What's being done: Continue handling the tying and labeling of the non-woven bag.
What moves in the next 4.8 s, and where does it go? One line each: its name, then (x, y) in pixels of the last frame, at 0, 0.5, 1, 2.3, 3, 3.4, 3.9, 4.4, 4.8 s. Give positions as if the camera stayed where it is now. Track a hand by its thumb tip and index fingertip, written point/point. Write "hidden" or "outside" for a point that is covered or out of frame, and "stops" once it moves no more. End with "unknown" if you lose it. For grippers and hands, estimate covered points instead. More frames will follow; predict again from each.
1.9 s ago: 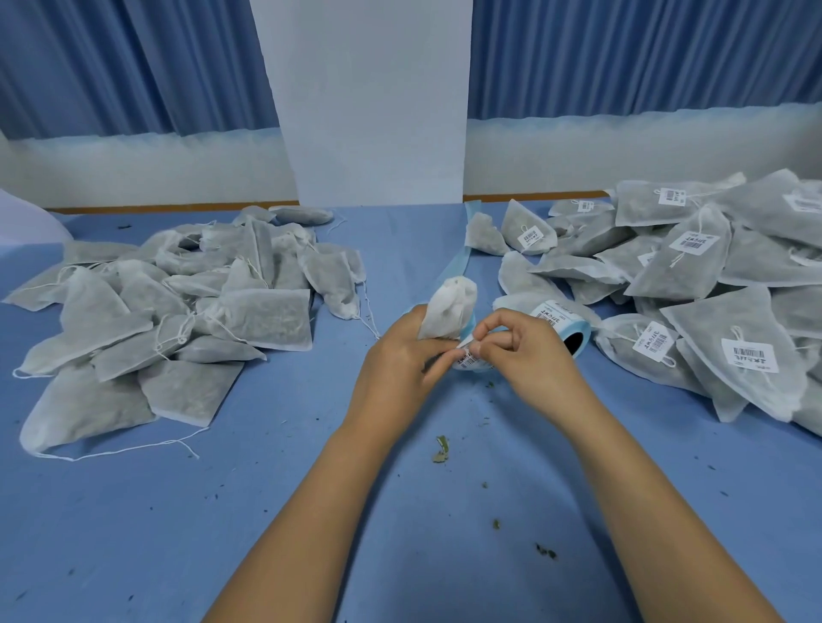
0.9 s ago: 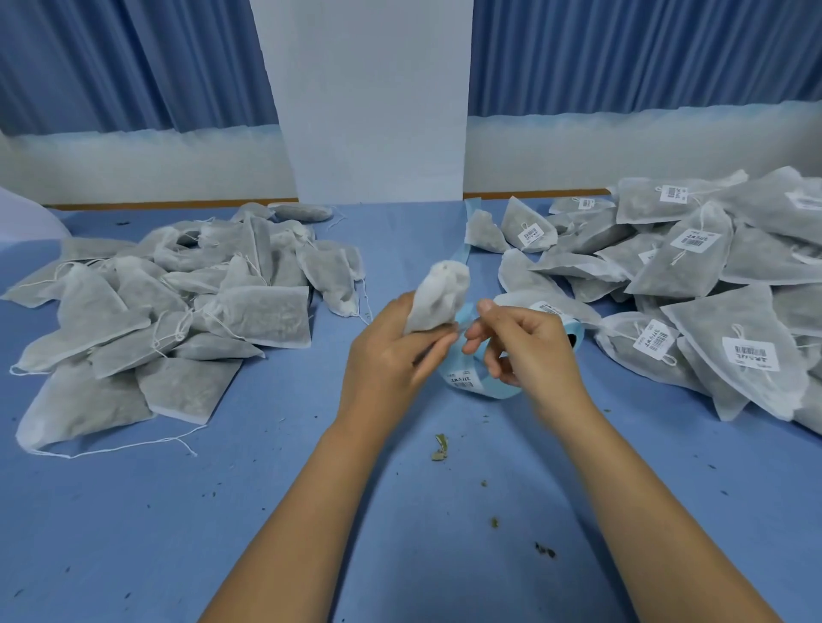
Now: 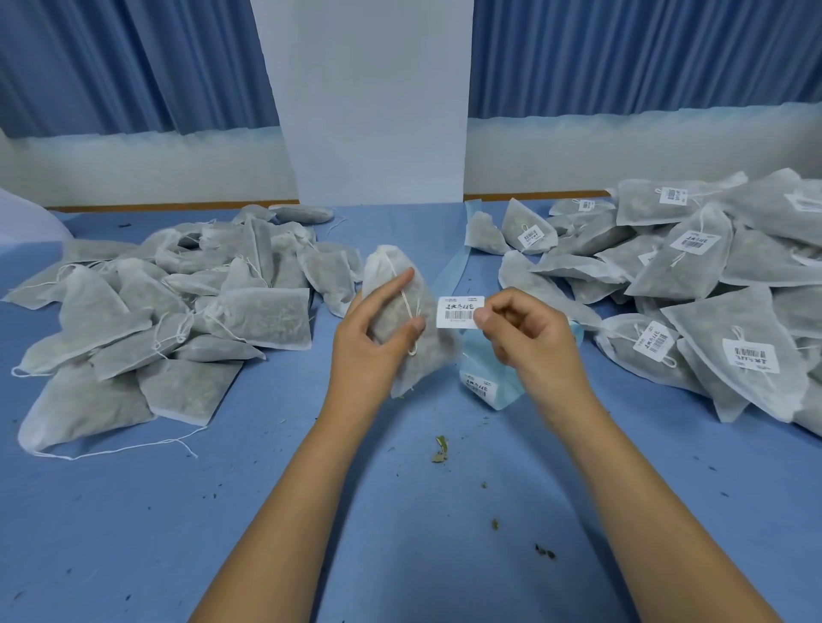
white non-woven drawstring bag: (405, 319) (429, 324) (433, 324) (439, 298) (516, 274) stops
white non-woven drawstring bag: (257, 317) (257, 317) (257, 317) (257, 317) (257, 317) (255, 312) (272, 309) (389, 335) (405, 388)
white barcode label: (460, 312) (434, 329) (442, 332) (441, 287) hidden hidden hidden hidden hidden
left hand: (421, 319)/(414, 272) (453, 353)/(445, 282) (446, 330)/(441, 275) (385, 294)/(399, 285) (324, 352)/(311, 320) (308, 329)/(280, 312) (279, 318)/(294, 319) (382, 319)/(376, 300) (405, 344)/(426, 344)
right hand: (474, 313)/(478, 325) (450, 330)/(449, 342) (443, 332)/(460, 348) (455, 325)/(457, 325) (500, 307)/(492, 307) (490, 315)/(470, 308) (477, 324)/(463, 315) (466, 315)/(440, 316) (443, 336)/(433, 344)

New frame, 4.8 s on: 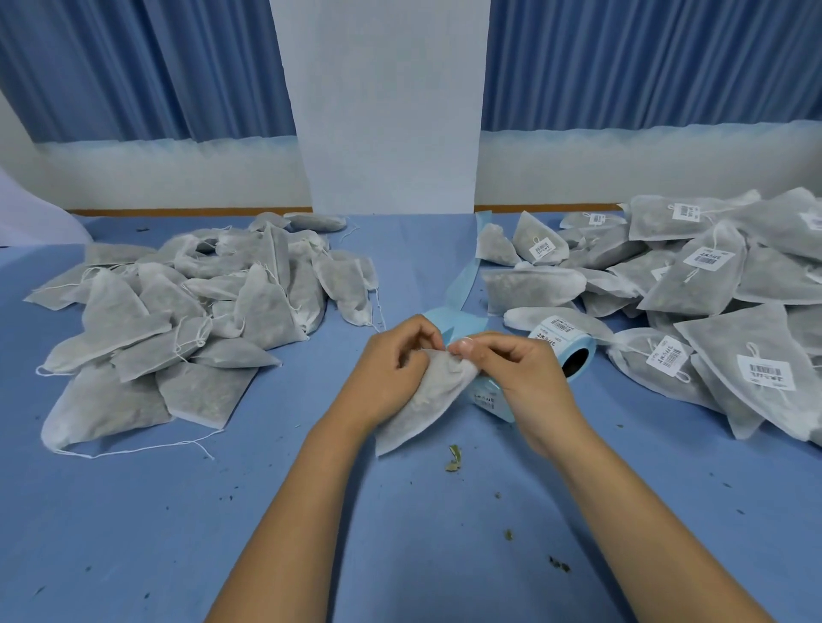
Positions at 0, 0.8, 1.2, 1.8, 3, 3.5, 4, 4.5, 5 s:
white non-woven drawstring bag: (426, 396) (412, 392) (413, 414) (429, 367) (414, 406) (415, 408) (414, 410) (408, 405) (401, 400)
left hand: (421, 352)/(442, 353) (459, 340)/(470, 356) (442, 333)/(462, 347) (456, 364)/(470, 360) (439, 324)/(445, 334) (454, 336)/(459, 346) (451, 330)/(461, 336) (442, 326)/(450, 334) (438, 329)/(445, 339)
right hand: (459, 346)/(450, 353) (498, 316)/(486, 316) (517, 312)/(517, 315) (472, 331)/(468, 338) (472, 327)/(472, 331) (470, 336)/(472, 346) (473, 336)/(469, 346) (471, 346)/(469, 342) (470, 352)/(468, 356)

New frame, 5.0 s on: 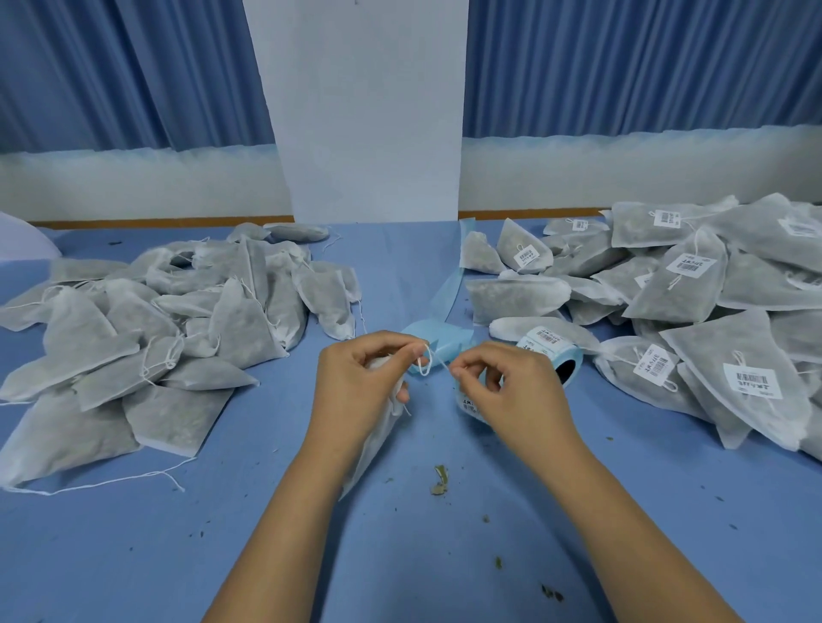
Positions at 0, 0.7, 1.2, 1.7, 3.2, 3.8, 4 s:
white non-woven drawstring bag: (378, 430) (389, 439) (383, 443) (372, 446) (399, 365) (426, 333) (441, 343)
white barcode label: (474, 407) (474, 407) (474, 407) (474, 407) (475, 405) (460, 381) (459, 373)
left hand: (421, 345)/(428, 357) (437, 356)/(446, 374) (440, 354)/(454, 366) (425, 365)/(434, 334) (396, 338)/(358, 279) (435, 355)/(441, 352) (460, 370)/(461, 348)
right hand: (455, 368)/(452, 372) (449, 361)/(452, 373) (456, 352)/(456, 360) (506, 328)/(498, 338) (480, 433)/(497, 409) (461, 356)/(462, 364) (458, 355)/(459, 361)

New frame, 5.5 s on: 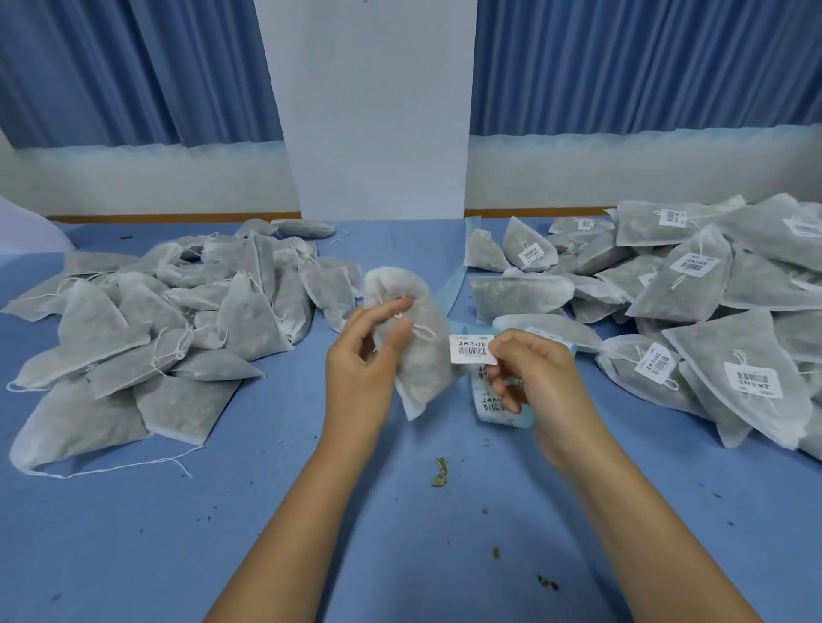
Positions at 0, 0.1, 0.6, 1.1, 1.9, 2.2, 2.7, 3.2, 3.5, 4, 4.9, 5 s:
white non-woven drawstring bag: (411, 340) (407, 340) (446, 360) (445, 346) (515, 325) (569, 304) (488, 289) stops
white non-woven drawstring bag: (216, 366) (216, 366) (216, 366) (216, 366) (216, 366) (216, 366) (216, 366) (216, 366) (216, 366) (244, 366) (352, 415) (363, 399)
white barcode label: (473, 349) (469, 353) (451, 356) (456, 353) (548, 320) (629, 286) hidden hidden hidden hidden hidden hidden
left hand: (414, 320)/(413, 302) (408, 327)/(409, 302) (461, 373)/(470, 319) (447, 348)/(461, 321) (522, 295)/(507, 264) (600, 274)/(571, 308) (532, 270)/(527, 263) (446, 340)/(477, 332) (278, 383)/(256, 353) (242, 366)/(242, 364) (434, 367)/(444, 362) (428, 365)/(426, 359)
right hand: (491, 349)/(486, 363) (488, 344)/(491, 366) (455, 348)/(459, 365) (445, 357)/(459, 380) (553, 335)/(548, 334) (635, 305)/(620, 317) (633, 281)/(615, 287) (463, 340)/(448, 334) (360, 381)/(349, 385) (330, 421)/(329, 415) (428, 374)/(432, 409) (441, 365)/(440, 398)

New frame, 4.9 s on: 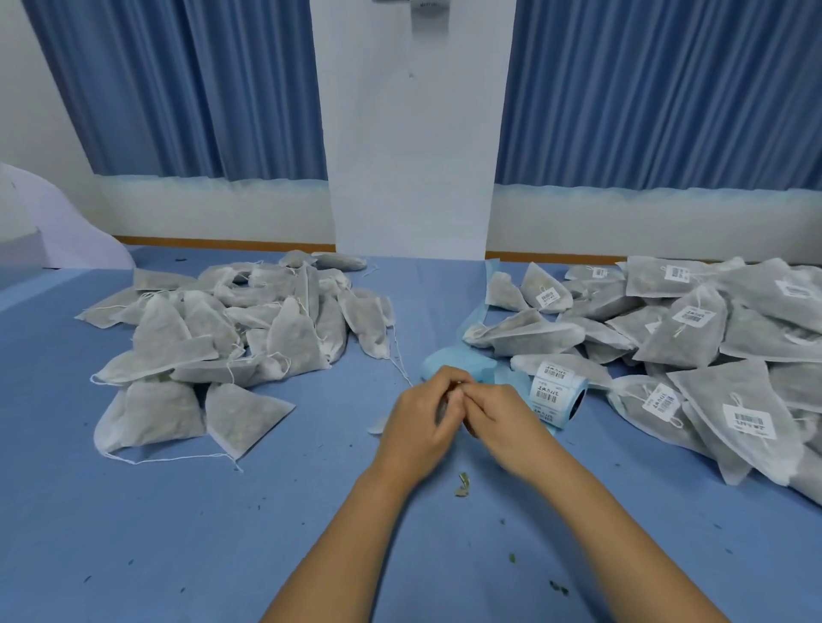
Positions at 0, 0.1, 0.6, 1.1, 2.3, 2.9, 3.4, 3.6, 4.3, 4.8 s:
white non-woven drawstring bag: (389, 425) (398, 412) (423, 431) (446, 430) (449, 442) (454, 446) (446, 440) (453, 428) (425, 396) (424, 375)
left hand: (464, 387)/(471, 385) (458, 385)/(456, 382) (453, 390)/(455, 407) (450, 392)/(460, 381) (459, 388)/(462, 392) (458, 384)/(467, 394) (455, 387)/(467, 402) (462, 415)/(464, 401) (395, 345)/(397, 359) (434, 367)/(396, 326)
right hand: (457, 394)/(461, 423) (468, 387)/(468, 415) (511, 366)/(506, 368) (471, 386)/(464, 389) (469, 386)/(472, 392) (462, 384)/(470, 385) (529, 359)/(525, 366) (554, 353)/(547, 358) (446, 410)/(446, 417) (460, 404)/(470, 390)

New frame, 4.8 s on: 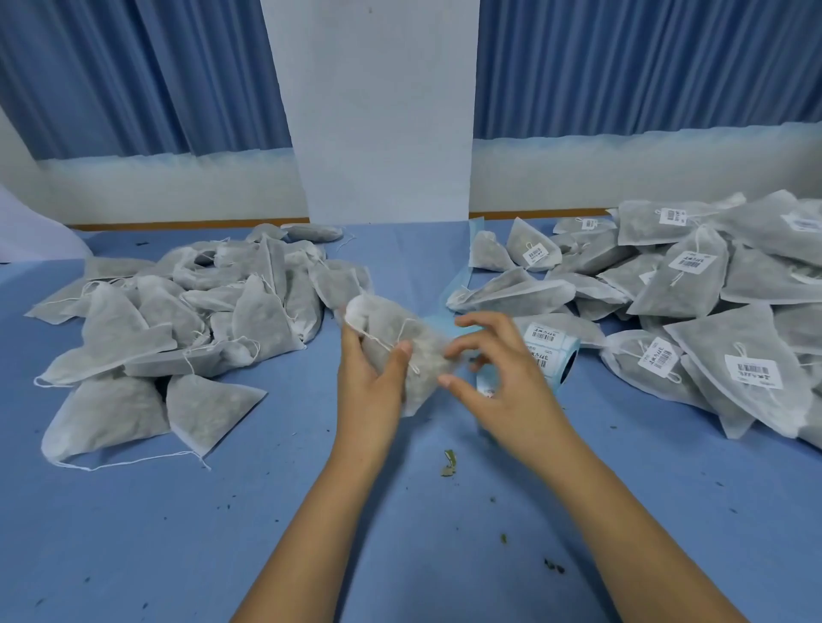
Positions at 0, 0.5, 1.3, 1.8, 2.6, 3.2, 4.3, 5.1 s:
white non-woven drawstring bag: (401, 349) (455, 333) (441, 338) (422, 329) (439, 341) (456, 356) (708, 355) (659, 390)
label roll with blue backing strip: (548, 353) (551, 342) (560, 339) (552, 334) (553, 345) stops
white barcode label: hidden (482, 376) (464, 367) (454, 348) (466, 359) (466, 360) (712, 354) (658, 381)
left hand: (409, 340)/(364, 297) (467, 357)/(474, 352) (448, 353)/(462, 354) (436, 342)/(442, 343) (448, 362)/(460, 329) (471, 358)/(472, 326) (701, 360)/(704, 379) (483, 353)/(509, 348)
right hand: (438, 380)/(448, 363) (481, 393)/(490, 402) (475, 371)/(469, 368) (489, 334)/(485, 363) (466, 355)/(471, 368) (460, 360)/(480, 382) (719, 381)/(719, 390) (493, 376)/(468, 367)

